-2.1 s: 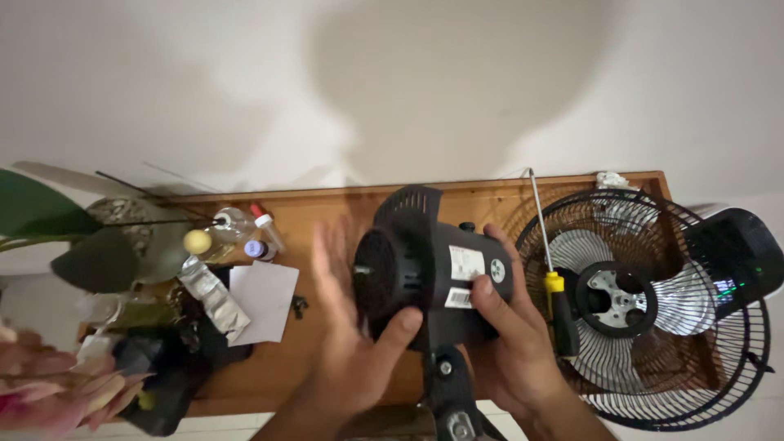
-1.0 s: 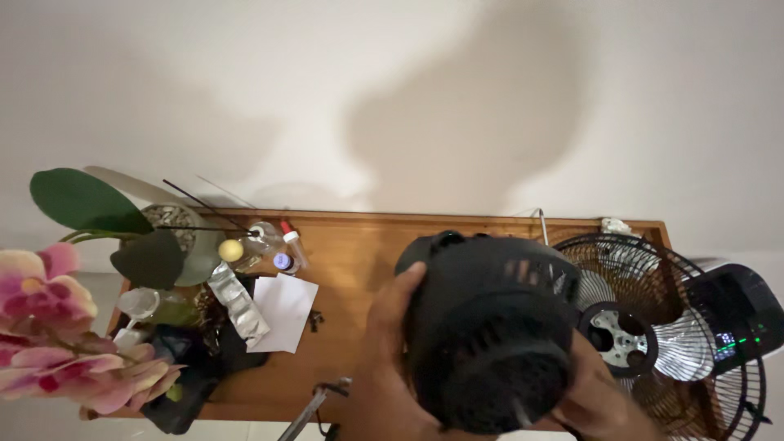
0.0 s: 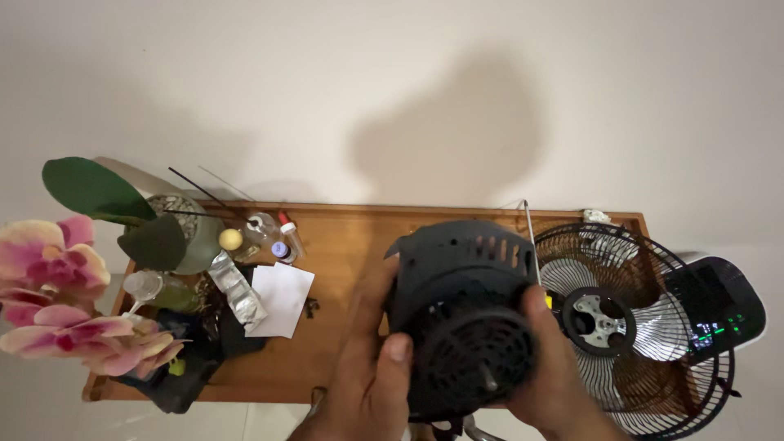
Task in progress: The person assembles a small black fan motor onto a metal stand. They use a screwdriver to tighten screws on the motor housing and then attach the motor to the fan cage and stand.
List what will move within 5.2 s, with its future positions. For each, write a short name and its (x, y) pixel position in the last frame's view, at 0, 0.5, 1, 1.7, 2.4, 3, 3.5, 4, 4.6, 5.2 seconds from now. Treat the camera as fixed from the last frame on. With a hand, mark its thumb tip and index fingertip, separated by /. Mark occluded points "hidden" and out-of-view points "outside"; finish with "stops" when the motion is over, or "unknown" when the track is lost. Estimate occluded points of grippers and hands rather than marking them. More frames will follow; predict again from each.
black fan motor with metal stand: (463, 318) (517, 331) (540, 320) (462, 304) (435, 283) (433, 285) (431, 287) (439, 285) (439, 283) (431, 282)
left hand: (404, 336)/(394, 263) (489, 366)/(409, 268) (462, 332)/(425, 256) (448, 346)/(420, 276) (415, 304)/(414, 271) (408, 300)/(411, 279) (407, 308)/(389, 261) (446, 315)/(417, 258) (451, 321)/(422, 250) (455, 320)/(425, 253)
right hand: (547, 296)/(476, 305) (580, 291)/(497, 275) (575, 294)/(500, 279) (522, 272)/(471, 287) (472, 258)/(438, 267) (472, 259)/(452, 266) (467, 262)/(447, 270) (475, 265)/(448, 279) (476, 260)/(450, 271) (318, 304)/(328, 301)

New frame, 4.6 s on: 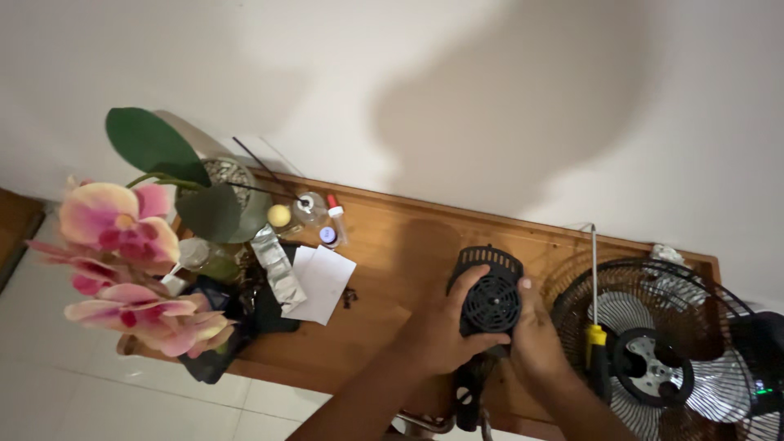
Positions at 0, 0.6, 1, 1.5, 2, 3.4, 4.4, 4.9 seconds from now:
right hand: (530, 282)/(496, 286) (356, 295)/(366, 294) (352, 289)/(350, 283) (356, 295)/(359, 288) (392, 246)/(388, 234) (521, 294)/(510, 286) (515, 299)/(512, 289) (514, 304)/(512, 290)

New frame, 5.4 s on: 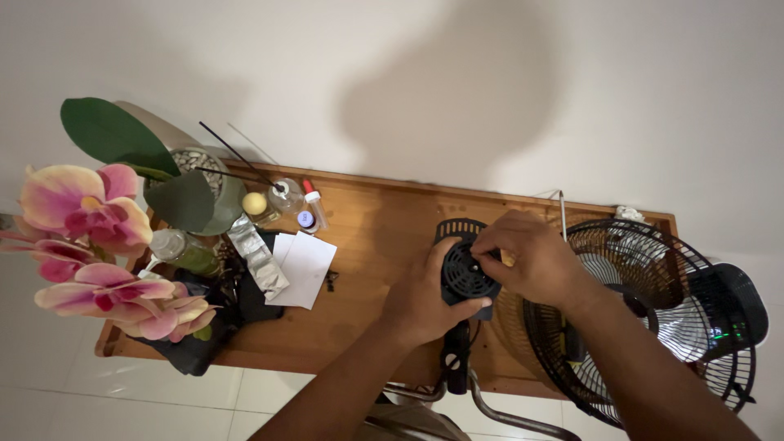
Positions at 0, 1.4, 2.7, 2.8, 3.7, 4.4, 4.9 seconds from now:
yellow and black screwdriver: (570, 309) (570, 309) (692, 286) (746, 278) (635, 277) (611, 275) (615, 248)
right hand: (480, 262)/(479, 250) (478, 257)/(482, 248) (726, 296)/(778, 275) outside (568, 210)/(622, 146) (590, 240)/(562, 194) (567, 231)/(670, 187)

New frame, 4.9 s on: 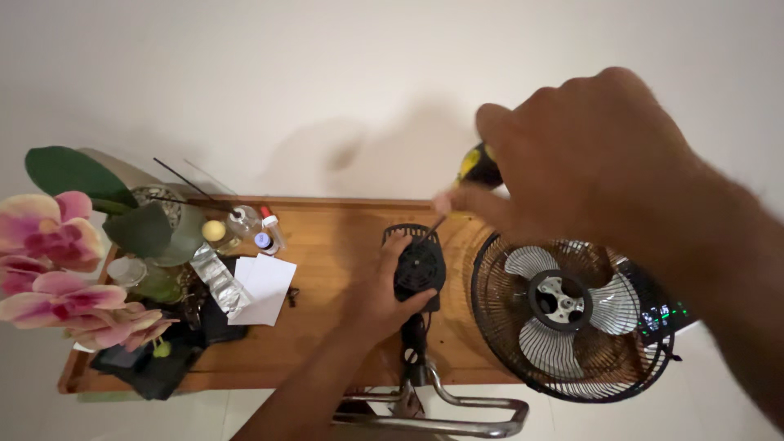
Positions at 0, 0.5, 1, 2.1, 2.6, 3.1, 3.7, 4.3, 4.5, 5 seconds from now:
yellow and black screwdriver: (456, 196) (450, 201) (454, 196) (450, 206) (459, 203) (456, 205) (459, 207) (461, 209) (465, 209) (467, 204)
right hand: (468, 207)/(543, 163) (448, 178)/(536, 159) (439, 194)/(514, 144) (452, 184)/(490, 129) (457, 174)/(511, 140) (448, 182)/(500, 138) (452, 193)/(535, 165) (471, 186)/(499, 130) (456, 180)/(513, 143) (464, 187)/(513, 133)

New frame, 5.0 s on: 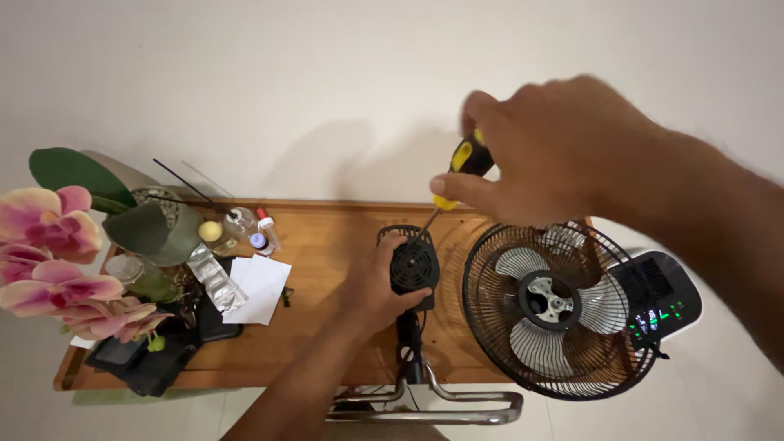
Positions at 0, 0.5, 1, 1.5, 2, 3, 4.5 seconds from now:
yellow and black screwdriver: (446, 198) (439, 196) (410, 203) (396, 226) (399, 227) (430, 232) (444, 202)
left hand: (425, 293)/(404, 236) (423, 297)/(399, 240) (441, 297)/(400, 237) (300, 295)/(294, 290) (289, 299)/(290, 293) (286, 227)/(272, 193) (433, 279)/(447, 240)
right hand: (446, 184)/(492, 134) (450, 176)/(479, 136) (458, 188)/(426, 201) (447, 207)/(423, 221) (451, 209)/(427, 221) (479, 219)/(455, 228) (433, 190)/(442, 119)

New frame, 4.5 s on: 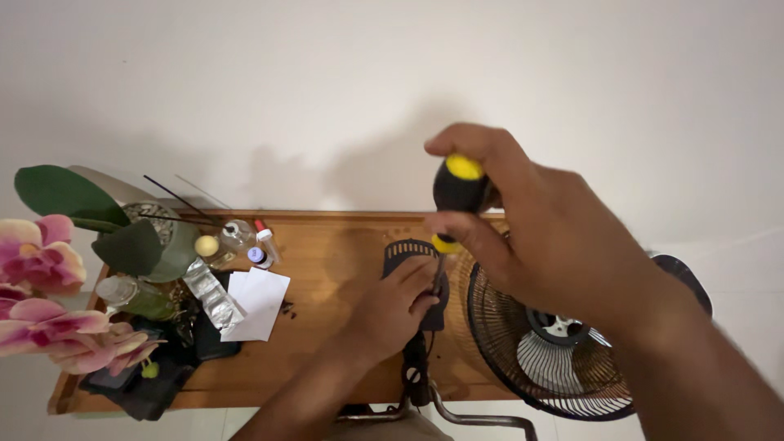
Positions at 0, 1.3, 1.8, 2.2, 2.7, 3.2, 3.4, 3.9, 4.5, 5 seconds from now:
yellow and black screwdriver: (446, 240) (481, 265) (461, 267) (462, 269) (469, 261) (465, 258) (469, 256) (470, 264) (471, 253) (469, 250)
left hand: (434, 302)/(450, 261) (425, 323)/(425, 276) (433, 316)/(410, 249) (433, 316)/(412, 256) (433, 313)/(418, 263) (435, 314)/(419, 265) (435, 314)/(419, 265) (428, 309)/(419, 264) (421, 301)/(417, 261) (424, 315)/(420, 262)
right hand: (434, 226)/(443, 146) (527, 274)/(534, 232) (485, 283)/(520, 224) (473, 259)/(563, 240) (478, 249)/(558, 220) (471, 240)/(557, 218) (484, 246)/(565, 214) (487, 253)/(571, 223) (472, 265)/(530, 205) (469, 257)/(528, 205)

